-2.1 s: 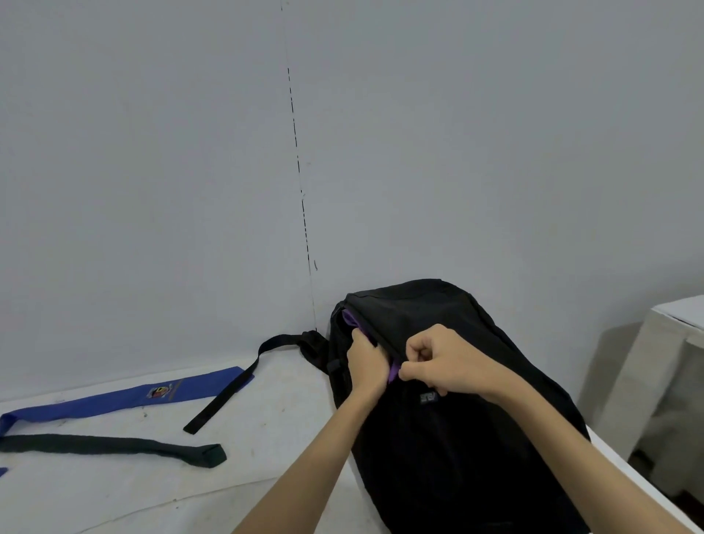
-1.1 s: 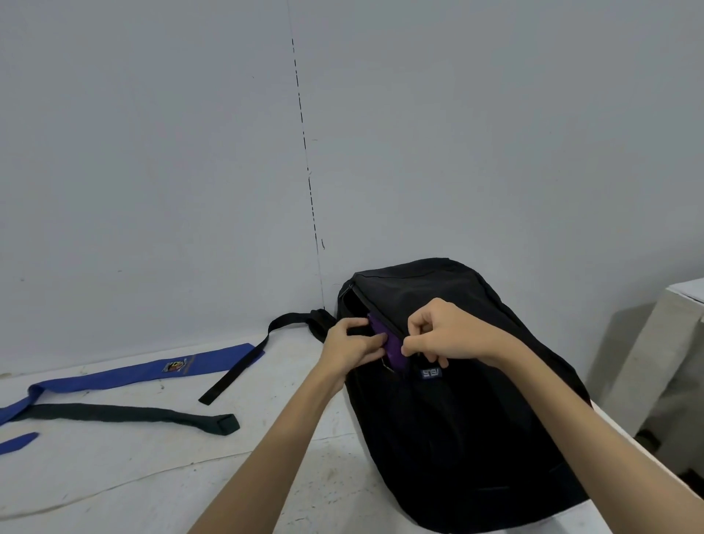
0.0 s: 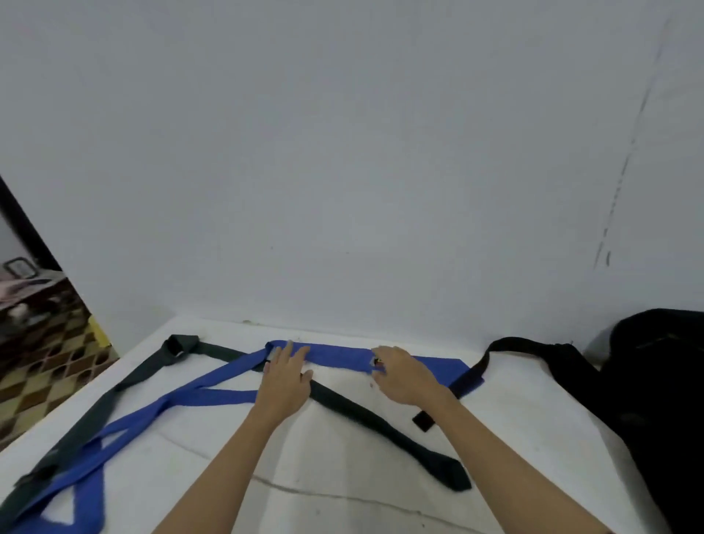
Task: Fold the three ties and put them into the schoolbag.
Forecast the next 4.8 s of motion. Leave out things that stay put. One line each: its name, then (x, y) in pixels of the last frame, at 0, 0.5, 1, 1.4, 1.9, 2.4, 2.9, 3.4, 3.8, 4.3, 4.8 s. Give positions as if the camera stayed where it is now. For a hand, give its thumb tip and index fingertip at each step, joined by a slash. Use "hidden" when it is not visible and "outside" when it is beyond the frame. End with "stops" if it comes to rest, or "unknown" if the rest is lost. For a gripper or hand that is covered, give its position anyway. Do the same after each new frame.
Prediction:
blue tie with crest: (324, 355) (300, 348) (351, 201) (596, 138) outside (659, 223) (639, 279) (645, 310) (599, 297) (621, 314) (612, 273)
left hand: (308, 366)/(304, 340) (272, 328)/(284, 324) (357, 246)/(365, 255) (549, 72)/(616, 76) (686, 129)/outside (535, 91)/(517, 141) (683, 9)/outside outside (654, 129)/(617, 162) (629, 107)/(646, 169) outside
right hand: (373, 367)/(371, 358) (333, 354)/(338, 338) (386, 156)/(379, 149) (661, 13)/(593, 104) outside (691, 53)/(690, 74) (655, 119)/(668, 98) (689, 50)/outside (641, 137)/(619, 176) (642, 156)/(679, 168) (620, 157)/(589, 159)

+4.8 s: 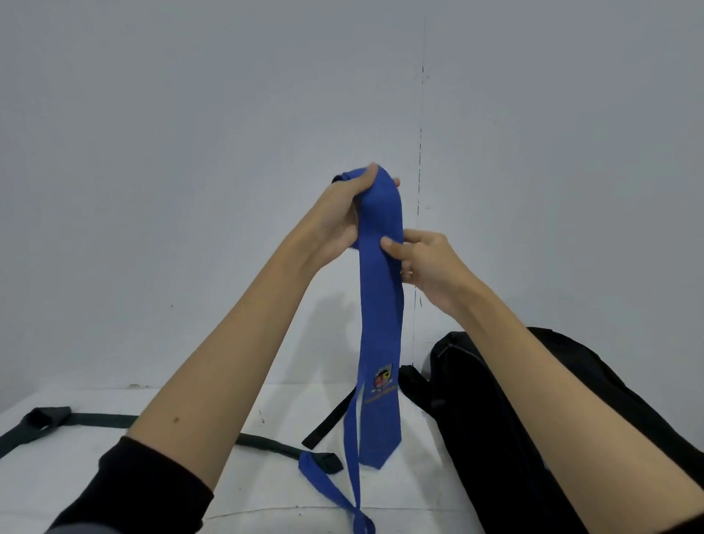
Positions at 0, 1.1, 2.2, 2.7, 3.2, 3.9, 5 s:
blue tie with crest: (381, 292) (360, 299) (385, 316) (388, 305) (375, 306) (377, 302) (389, 337)
left hand: (376, 167)/(391, 179) (355, 206)/(364, 199) (368, 214)/(413, 240) (389, 228)/(411, 228) (385, 209)/(397, 202) (379, 202)/(388, 189) (383, 263)/(403, 261)
right hand: (379, 239)/(370, 239) (374, 320)/(381, 340) (374, 213)/(372, 224) (410, 220)/(388, 266) (377, 302)/(380, 322) (365, 311)/(359, 316) (386, 257)/(368, 268)

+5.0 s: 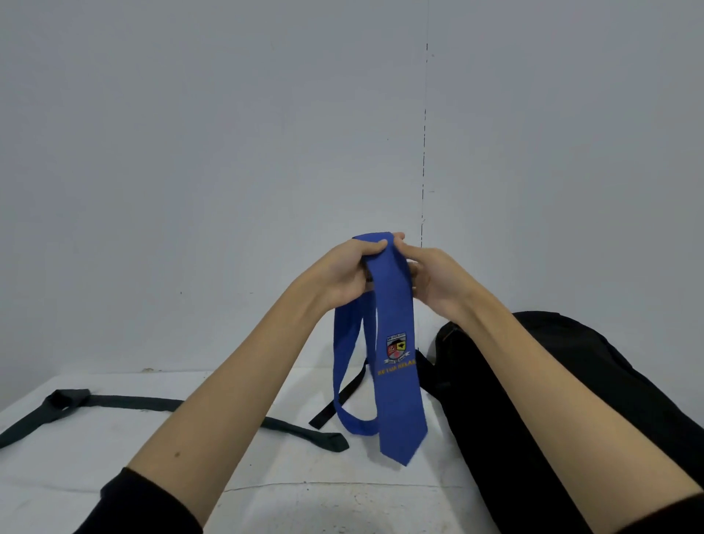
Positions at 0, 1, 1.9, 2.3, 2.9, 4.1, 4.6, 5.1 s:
blue tie with crest: (392, 319) (386, 323) (408, 260) (396, 297) (390, 305) (397, 331) (383, 331) (387, 316)
left hand: (385, 245)/(406, 244) (376, 281)/(383, 274) (347, 383)/(349, 391) (394, 286)/(374, 255) (405, 282)/(408, 286) (387, 246)/(408, 258) (385, 242)/(398, 242) (379, 224)/(384, 234)
right hand: (388, 240)/(370, 251) (386, 206)/(387, 220) (431, 181)/(430, 192) (399, 208)/(392, 225) (394, 215)/(390, 221) (392, 240)/(412, 254) (382, 238)/(401, 256) (383, 245)/(370, 251)

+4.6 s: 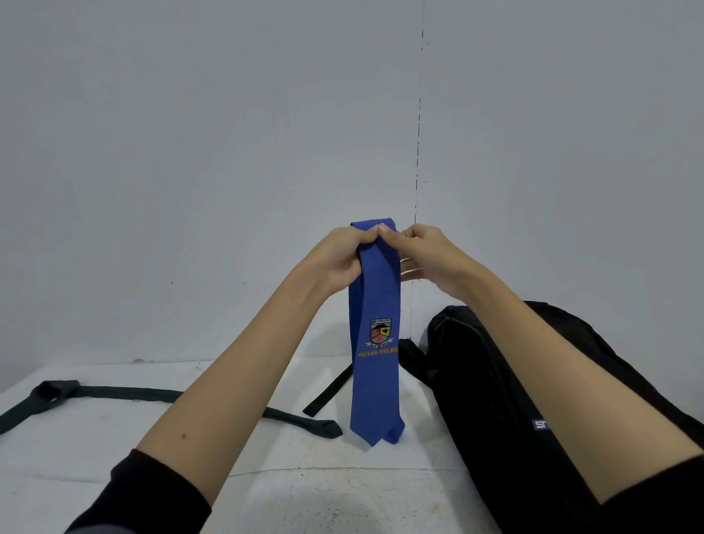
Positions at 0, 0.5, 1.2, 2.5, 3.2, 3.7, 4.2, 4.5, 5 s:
blue tie with crest: (377, 319) (381, 304) (411, 305) (389, 307) (377, 320) (402, 325) (417, 293) (405, 290) (389, 317)
left hand: (380, 231)/(392, 231) (373, 213)/(379, 222) (400, 267)/(371, 233) (406, 268)/(393, 276) (400, 257)/(408, 249) (384, 253)/(408, 255) (368, 312)/(377, 326) (381, 343)/(384, 329) (365, 231)/(392, 227)
right hand: (377, 227)/(395, 245) (378, 233)/(364, 240) (396, 198)/(389, 210) (393, 203)/(404, 218) (398, 224)/(401, 225) (388, 240)/(396, 249) (408, 195)/(410, 200) (402, 197)/(400, 201) (376, 218)/(383, 227)

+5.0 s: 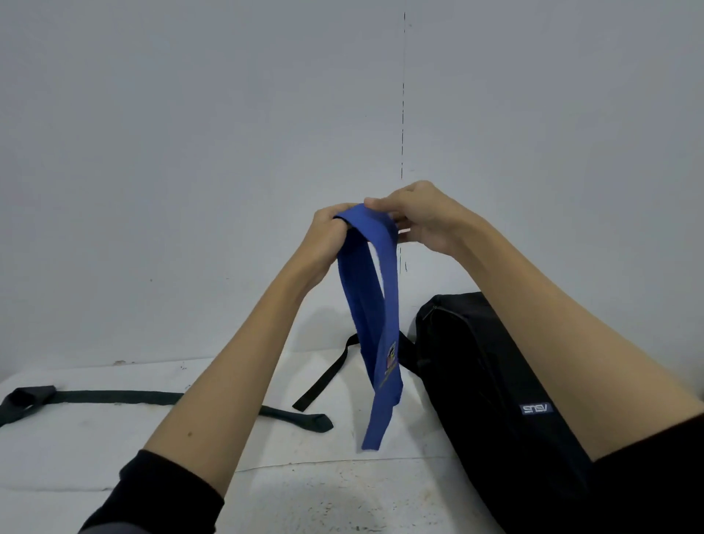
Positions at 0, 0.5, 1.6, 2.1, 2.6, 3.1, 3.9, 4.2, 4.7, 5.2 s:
blue tie with crest: (377, 308) (374, 307) (372, 313) (381, 317) (370, 308) (371, 301) (372, 386) (370, 383) (368, 387) (374, 374)
left hand: (351, 221)/(379, 216) (366, 234)/(387, 231) (362, 211)/(394, 214) (359, 214)/(394, 211) (395, 284)/(391, 277) (391, 337)/(396, 332) (396, 326)/(407, 335) (395, 322)/(405, 330) (393, 340)/(404, 337) (389, 324)/(411, 316)
right hand: (362, 207)/(369, 216) (376, 226)/(377, 222) (376, 215)/(392, 211) (381, 212)/(399, 206) (376, 199)/(396, 189) (384, 195)/(404, 187) (394, 282)/(385, 268) (380, 339)/(361, 329) (394, 310)/(365, 289) (397, 288)/(391, 282)

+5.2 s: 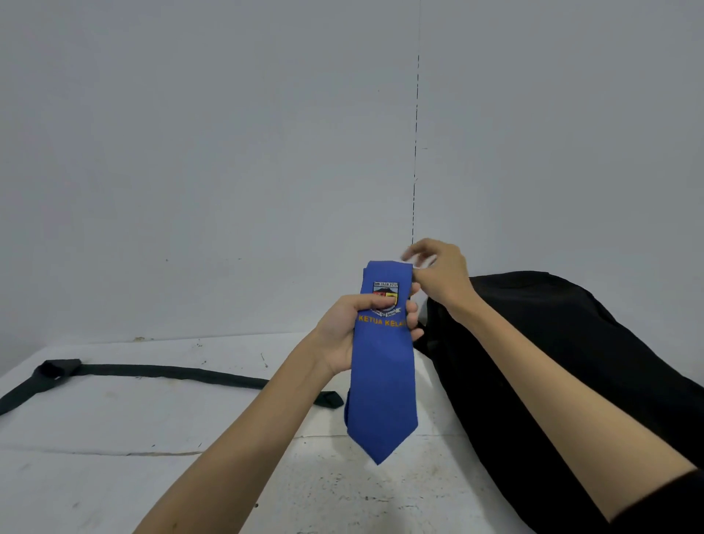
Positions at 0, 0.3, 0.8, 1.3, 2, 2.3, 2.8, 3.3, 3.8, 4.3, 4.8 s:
blue tie with crest: (384, 352) (404, 354) (409, 349) (387, 326) (372, 318) (383, 316) (388, 325) (398, 316) (397, 319) (383, 315) (396, 314)
left hand: (399, 303)/(422, 295) (409, 298)/(429, 284) (410, 299)/(426, 284) (393, 279)/(403, 263) (386, 268)/(394, 250) (393, 270)/(403, 257) (384, 280)/(392, 268) (370, 265)/(406, 314) (394, 298)/(405, 283) (376, 284)/(393, 285) (383, 274)/(408, 271)
right hand: (408, 268)/(401, 262) (406, 279)/(401, 288) (405, 272)/(412, 283) (403, 254)/(407, 314) (383, 312)/(386, 314) (380, 307)/(375, 314) (387, 321)/(378, 324) (392, 282)/(382, 285) (397, 269)/(387, 279) (399, 282)/(391, 282) (395, 277)/(396, 278)

